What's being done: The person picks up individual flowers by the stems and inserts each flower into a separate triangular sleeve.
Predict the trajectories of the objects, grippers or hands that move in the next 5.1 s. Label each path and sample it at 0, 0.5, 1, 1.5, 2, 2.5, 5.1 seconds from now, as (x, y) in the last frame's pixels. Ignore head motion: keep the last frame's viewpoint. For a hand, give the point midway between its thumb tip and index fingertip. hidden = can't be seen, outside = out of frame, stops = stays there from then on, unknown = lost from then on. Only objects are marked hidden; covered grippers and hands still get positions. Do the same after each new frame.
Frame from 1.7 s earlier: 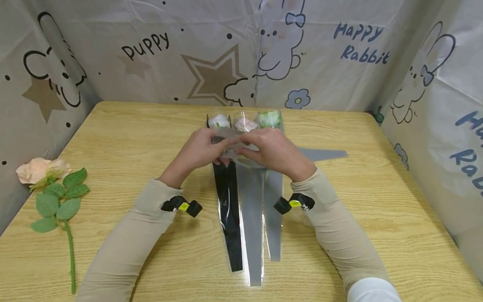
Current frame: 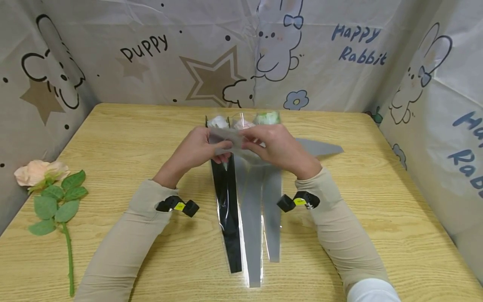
left hand: (228, 146) (226, 143) (227, 143) (225, 146) (225, 139) (220, 140) unknown

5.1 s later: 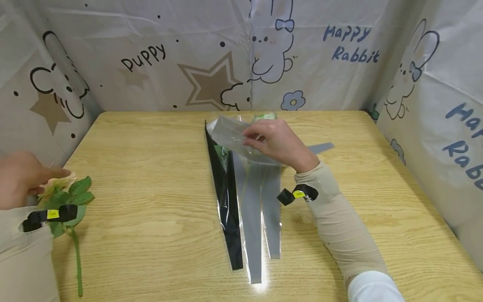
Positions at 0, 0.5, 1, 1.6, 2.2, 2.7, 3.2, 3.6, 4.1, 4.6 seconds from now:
peach rose with green stem: (63, 198) (63, 198) (63, 198) (76, 197) (93, 173) (106, 153) (132, 118) (143, 100) (134, 79) (127, 70)

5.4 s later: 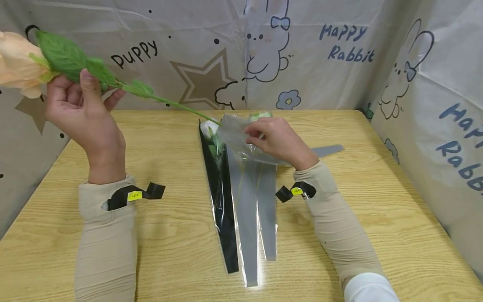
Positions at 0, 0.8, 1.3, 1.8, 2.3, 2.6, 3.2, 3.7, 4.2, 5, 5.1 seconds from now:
peach rose with green stem: (75, 64) (132, 75) (167, 85) (173, 88) (180, 89) (182, 91) (202, 98) (214, 102) (223, 105) (225, 113) (226, 113)
left hand: (91, 70) (141, 82) (169, 91) (176, 94) (183, 98) (186, 99) (205, 107) (212, 112) (219, 119) (219, 122) (216, 124)

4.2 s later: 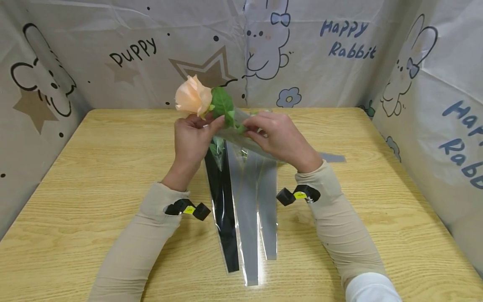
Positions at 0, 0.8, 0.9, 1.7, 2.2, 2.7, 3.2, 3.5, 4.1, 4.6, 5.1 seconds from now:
peach rose with green stem: (222, 104) (224, 111) (225, 111) (234, 105) (231, 110) (229, 114) (232, 121) (236, 124) (238, 131) (242, 135) (245, 139)
grey translucent triangular sleeve: (258, 147) (260, 146) (260, 145) (268, 140) (267, 141) (265, 143) (262, 145) (261, 147) stops
left hand: (218, 117) (219, 121) (216, 123) (206, 112) (182, 100) (182, 96) (191, 101) (198, 104) (211, 111) (218, 115) (225, 123)
right hand: (239, 133) (240, 130) (241, 129) (252, 119) (250, 120) (246, 124) (242, 129) (241, 131) (239, 131) stops

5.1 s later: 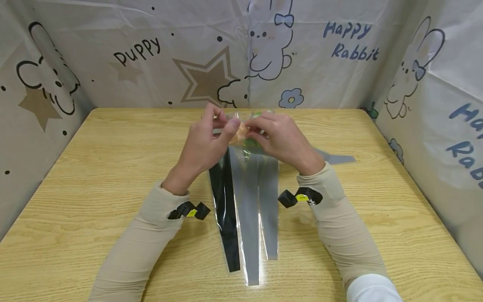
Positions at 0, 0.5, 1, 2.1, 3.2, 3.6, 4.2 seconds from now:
peach rose with green stem: (248, 138) (249, 140) (249, 140) (246, 139) (272, 110) (292, 118) hidden
grey translucent triangular sleeve: (261, 148) (261, 150) (262, 150) (261, 144) (285, 157) (289, 167) hidden
left hand: (228, 123) (230, 130) (229, 129) (223, 121) (205, 108) (206, 109) unknown
right hand: (240, 134) (240, 135) (240, 134) (241, 138) (263, 115) (282, 121) unknown

